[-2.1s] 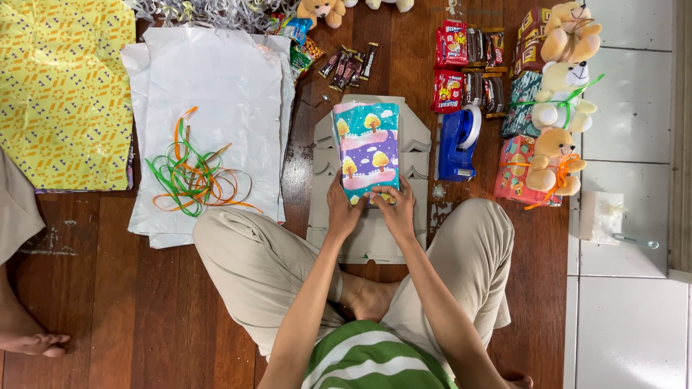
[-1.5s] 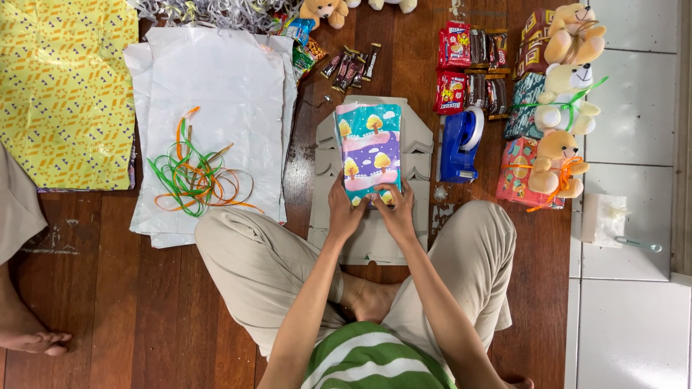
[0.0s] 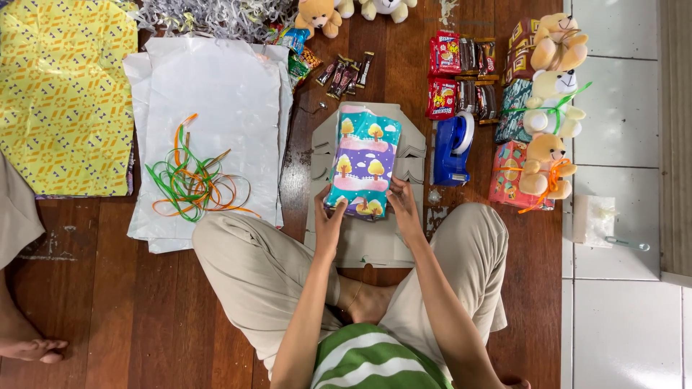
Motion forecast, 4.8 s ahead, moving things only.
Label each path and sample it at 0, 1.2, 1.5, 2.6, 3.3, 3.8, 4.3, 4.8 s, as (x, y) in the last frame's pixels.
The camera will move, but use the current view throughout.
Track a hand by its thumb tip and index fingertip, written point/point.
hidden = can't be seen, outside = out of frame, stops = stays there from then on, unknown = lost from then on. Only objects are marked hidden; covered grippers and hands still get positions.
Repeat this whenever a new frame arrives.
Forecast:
green box in teal and purple wrapping paper: (363, 163) (361, 206) (362, 204) (363, 202) (362, 200) (359, 199) (377, 208) (391, 212)
left hand: (347, 196)/(331, 182) (321, 202)/(317, 180) (326, 203)/(325, 191) (335, 215)/(333, 219) (335, 214)/(333, 218) (334, 203)/(346, 187) (345, 226)/(356, 192) (380, 239)/(389, 216)
right hand: (385, 189)/(388, 179) (380, 200)/(388, 184) (394, 204)/(394, 196) (391, 203)/(391, 211) (397, 202)/(395, 207) (396, 203)/(384, 200) (387, 192)/(389, 194) (401, 201)/(396, 195)

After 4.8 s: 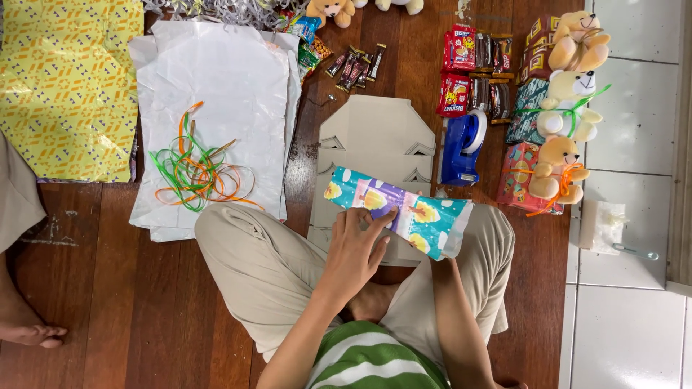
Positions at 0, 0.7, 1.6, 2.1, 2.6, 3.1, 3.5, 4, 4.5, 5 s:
green box in teal and purple wrapping paper: (395, 210) (394, 188) (358, 183) (363, 184) (363, 183) (357, 180) (346, 179) (351, 180) stops
left hand: (385, 236)/(394, 214) (361, 207)/(363, 178) (335, 196)/(327, 182) (343, 205)/(332, 186) (351, 204)/(334, 195) (353, 201)/(334, 196) (333, 200)/(323, 189) (350, 198)/(332, 178) (363, 202)/(335, 181) (364, 202)/(335, 181)
right hand: (405, 198)/(399, 192) (415, 205)/(413, 192) (391, 207)/(388, 193) (390, 205)/(391, 195) (391, 206)/(390, 192) (395, 195)/(389, 183) (373, 207)/(376, 185) (366, 214)/(368, 193) (372, 206)/(375, 206) (377, 209)/(378, 209)

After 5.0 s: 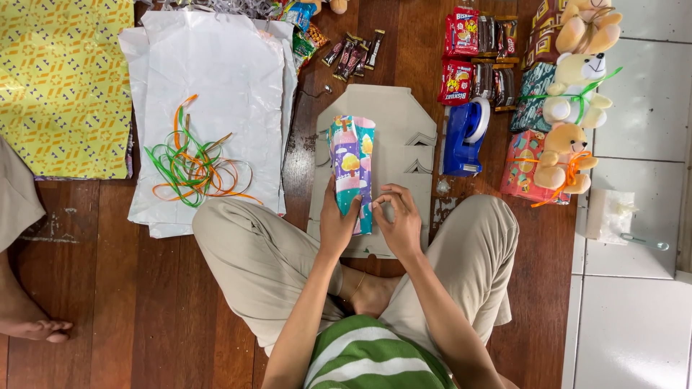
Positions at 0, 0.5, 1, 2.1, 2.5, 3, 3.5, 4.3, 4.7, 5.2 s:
green box in teal and purple wrapping paper: (351, 173) (350, 174) (361, 178) (336, 170) (362, 188) (364, 185) (367, 188) (350, 207) (350, 205) (367, 204)
left hand: (363, 197)/(334, 176) (360, 196)/(332, 177) (368, 200)/(340, 173) (348, 194)/(307, 174) (354, 209)/(336, 178) (353, 207)/(327, 166) (351, 212)/(327, 172) (326, 199)/(327, 193) (317, 217)/(321, 200) (354, 233)/(326, 203)
right hand: (376, 204)/(378, 204) (380, 191)/(381, 196) (383, 193)/(376, 180) (366, 216)/(355, 214) (393, 200)/(398, 169) (377, 211)/(394, 173) (385, 210)/(394, 178) (390, 238)/(363, 208) (384, 202)/(392, 167) (387, 206)/(388, 182)

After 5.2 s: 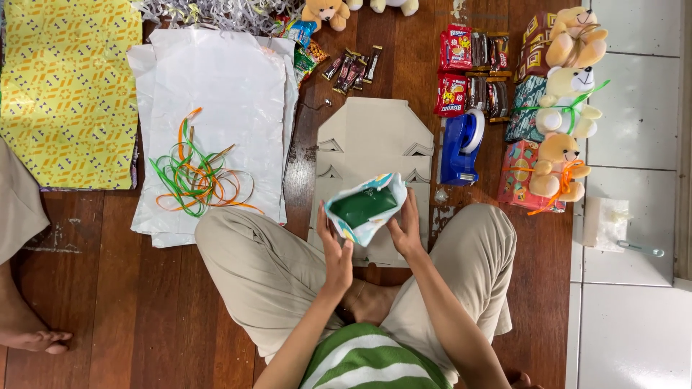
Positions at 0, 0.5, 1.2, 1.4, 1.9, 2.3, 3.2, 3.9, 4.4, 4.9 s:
green box in teal and purple wrapping paper: (365, 210) (369, 184) (387, 192) (390, 197) (379, 207) stops
left hand: (353, 238)/(325, 209) (346, 198)/(331, 168) (389, 212)/(380, 207) (388, 216)/(382, 214) (371, 229)/(367, 232) (373, 236)/(371, 236) (373, 236)/(369, 235) (370, 233)/(368, 233) (370, 235)/(370, 232) (380, 239)/(374, 236)
right hand: (385, 211)/(385, 188) (384, 204)/(392, 179) (397, 212)/(426, 187) (400, 213)/(413, 206) (387, 234)/(386, 230) (383, 237)/(385, 237) (386, 241)/(385, 238) (386, 238)/(384, 232) (389, 234)/(389, 238) (385, 238)/(389, 236)

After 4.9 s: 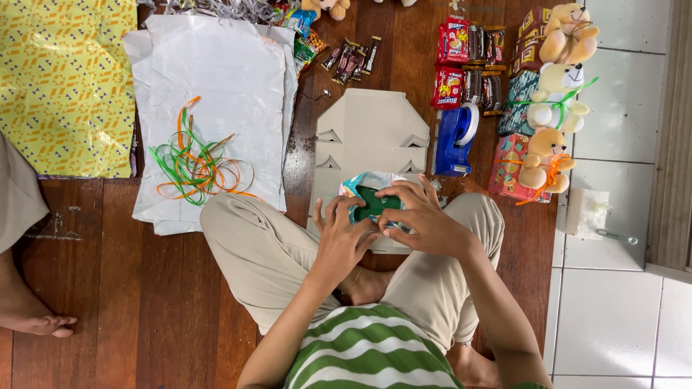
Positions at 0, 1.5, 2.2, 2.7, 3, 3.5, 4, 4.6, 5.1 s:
left hand: (380, 232)/(374, 230) (381, 229)/(366, 227) (380, 229)/(368, 228) (377, 226)/(374, 221) (378, 222)/(374, 220) (378, 217)/(374, 215) (378, 215)/(379, 212) (376, 208)/(381, 204) (378, 209)/(381, 208)
right hand: (385, 232)/(388, 230) (386, 229)/(387, 229) (386, 226)/(393, 228) (387, 221)/(391, 219) (388, 218)/(391, 217) (386, 217)/(388, 211) (388, 213)/(389, 211) (390, 207)/(389, 209) (388, 206)/(389, 209)

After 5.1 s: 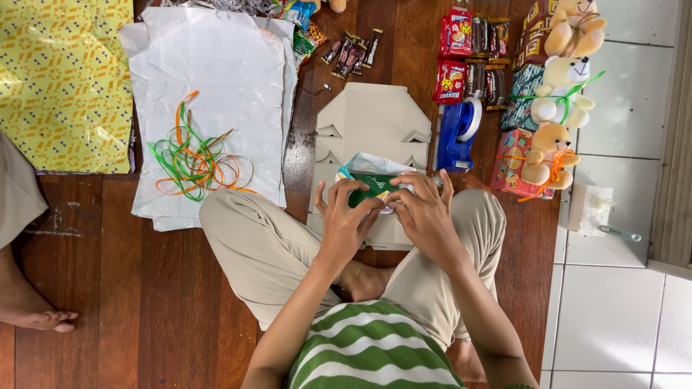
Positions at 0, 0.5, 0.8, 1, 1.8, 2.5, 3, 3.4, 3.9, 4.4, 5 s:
left hand: (379, 205)/(382, 205) (377, 203)/(382, 205) (377, 206)/(380, 206) (377, 207)/(380, 207) (378, 206)/(380, 207) (376, 199)/(379, 196) (375, 191)/(374, 189) (378, 191)/(374, 191) stops
right hand: (389, 203)/(390, 205) (389, 200)/(390, 204) (390, 200)/(391, 205) (389, 201)/(393, 206) (386, 201)/(393, 203) (385, 197)/(382, 194) (383, 193)/(384, 193) (384, 191)/(384, 192) (385, 194)/(386, 196) stops

